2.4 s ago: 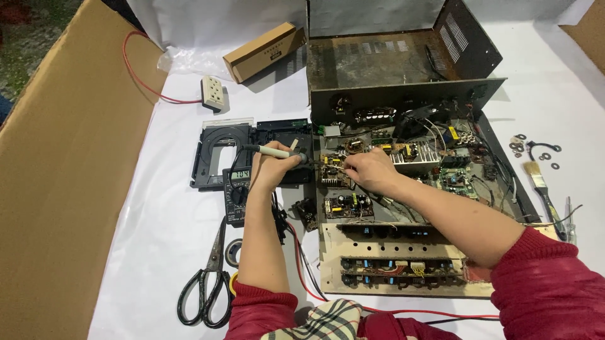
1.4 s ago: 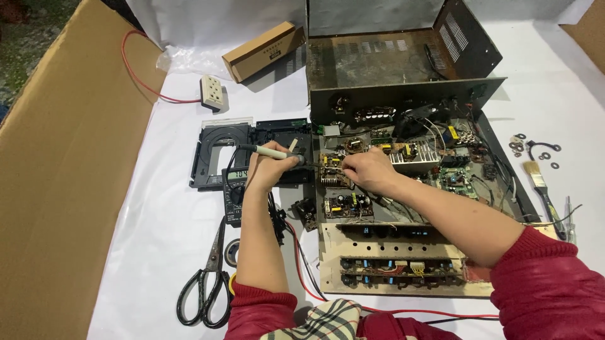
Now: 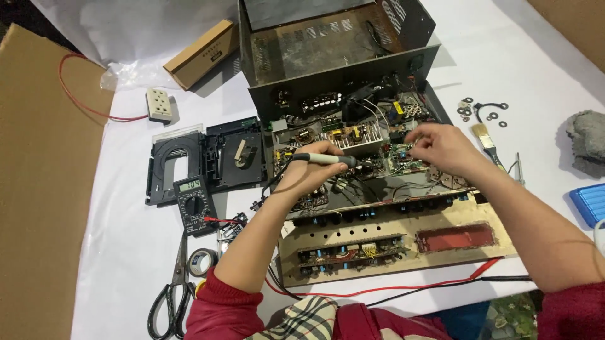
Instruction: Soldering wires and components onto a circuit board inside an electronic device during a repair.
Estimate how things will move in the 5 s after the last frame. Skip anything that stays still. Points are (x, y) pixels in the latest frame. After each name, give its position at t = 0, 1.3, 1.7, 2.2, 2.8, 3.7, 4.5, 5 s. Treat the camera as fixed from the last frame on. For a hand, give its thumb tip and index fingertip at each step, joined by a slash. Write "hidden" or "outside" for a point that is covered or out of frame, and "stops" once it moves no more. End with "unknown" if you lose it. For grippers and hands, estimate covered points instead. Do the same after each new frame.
white and grey soldering iron: (335, 160) (320, 142) (334, 136) (353, 139) (337, 139) (333, 147) (335, 147) (349, 143)
thin white wire: (377, 110) (377, 110) (372, 105) (384, 109) (375, 117) (373, 92) (384, 93) (386, 91)
left hand: (345, 168)/(343, 157) (327, 143)/(323, 131) (342, 139)/(335, 129) (357, 138)/(351, 133) (340, 138)/(336, 132) (342, 146)/(337, 140) (344, 147)/(339, 142) (355, 147)/(351, 139)
right hand: (411, 159)/(408, 146) (415, 132)/(410, 127) (380, 134)/(380, 132) (407, 116)/(405, 115) (390, 121)/(386, 116) (378, 105)/(372, 91) (383, 110)/(375, 87) (384, 99)/(378, 89)

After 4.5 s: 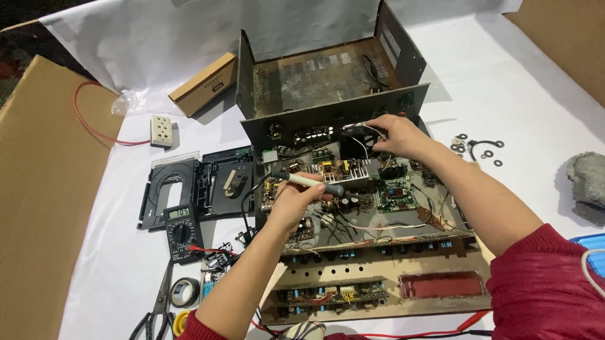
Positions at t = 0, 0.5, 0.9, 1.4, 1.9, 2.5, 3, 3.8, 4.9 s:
white and grey soldering iron: (320, 186) (334, 182) (334, 187) (334, 188) (334, 190) (351, 181) (347, 176) (355, 184) (364, 191)
left hand: (328, 186)/(324, 180) (339, 187)/(336, 178) (339, 189)/(337, 181) (338, 190)/(336, 181) (338, 191)/(337, 183) (353, 182)/(352, 174) (349, 178)/(346, 168) (353, 187)/(354, 180) (372, 181)/(368, 184)
right hand: (374, 147)/(366, 123) (376, 135)/(370, 125) (374, 134)/(372, 128) (375, 133)/(370, 126) (372, 137)/(366, 123) (392, 158)/(391, 155) (390, 154)/(387, 147) stops

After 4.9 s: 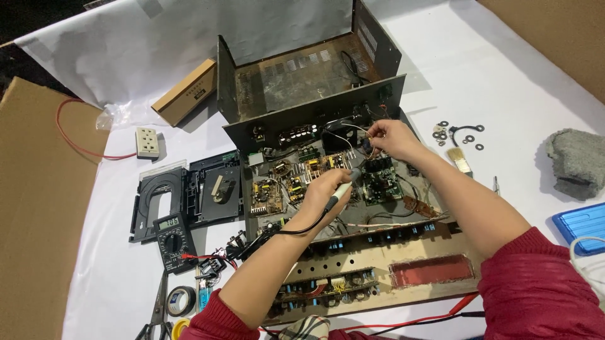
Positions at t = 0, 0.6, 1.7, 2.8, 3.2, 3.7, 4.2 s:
white and grey soldering iron: (348, 184) (349, 185) (351, 186) (355, 184) (356, 184) (356, 185) (360, 178)

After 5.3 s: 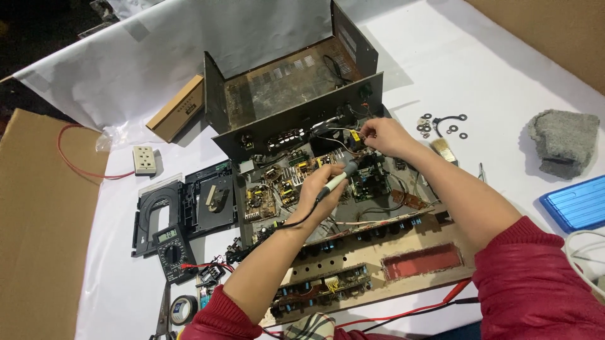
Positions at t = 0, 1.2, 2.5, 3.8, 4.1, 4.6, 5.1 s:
white and grey soldering iron: (343, 176) (347, 176) (347, 171) (219, 224) (206, 231) (106, 257) (92, 301)
thin white wire: (350, 129) (347, 129) (347, 129) (322, 144) (322, 144) (307, 158) (307, 158)
black cooling fan: (326, 139) (326, 139) (326, 139) (322, 141) (323, 140) (309, 147) (305, 157)
left hand: (345, 180)/(342, 172) (350, 179)/(346, 172) (347, 177)/(345, 168) (213, 229)/(206, 227) (197, 240)/(189, 239) (97, 263)/(82, 266) (85, 305)/(73, 308)
right hand: (366, 143)/(362, 136) (368, 142)/(364, 135) (369, 139)/(365, 134) (329, 131)/(327, 120) (330, 130)/(326, 120) (312, 144)/(304, 117) (325, 194)/(313, 168)

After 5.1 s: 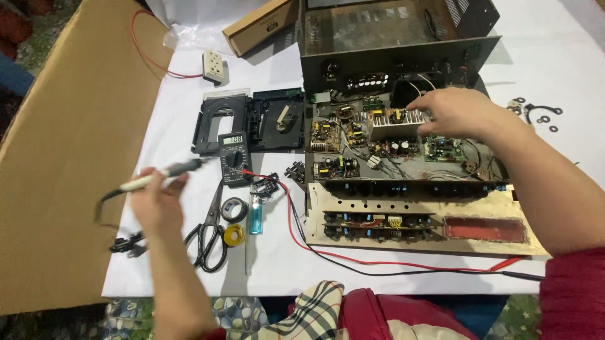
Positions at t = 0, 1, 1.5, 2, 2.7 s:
white and grey soldering iron: (163, 174) (224, 119) (243, 127) stops
left hand: (162, 172)/(150, 172) (218, 115)/(195, 112) (236, 122)/(208, 106) (182, 191)/(175, 172) (175, 185)/(160, 162)
right hand: (416, 136)/(407, 108) (408, 153)/(395, 133) (425, 162)/(411, 140) (446, 158)/(436, 134) (449, 164)/(435, 141)

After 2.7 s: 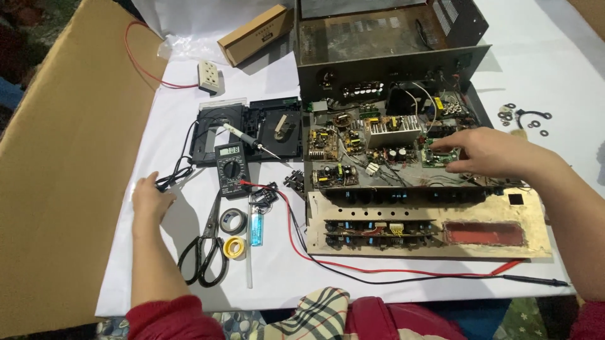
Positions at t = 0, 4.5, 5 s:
right hand: (446, 170)/(431, 147) (588, 331)/outside (586, 283)/(544, 320)

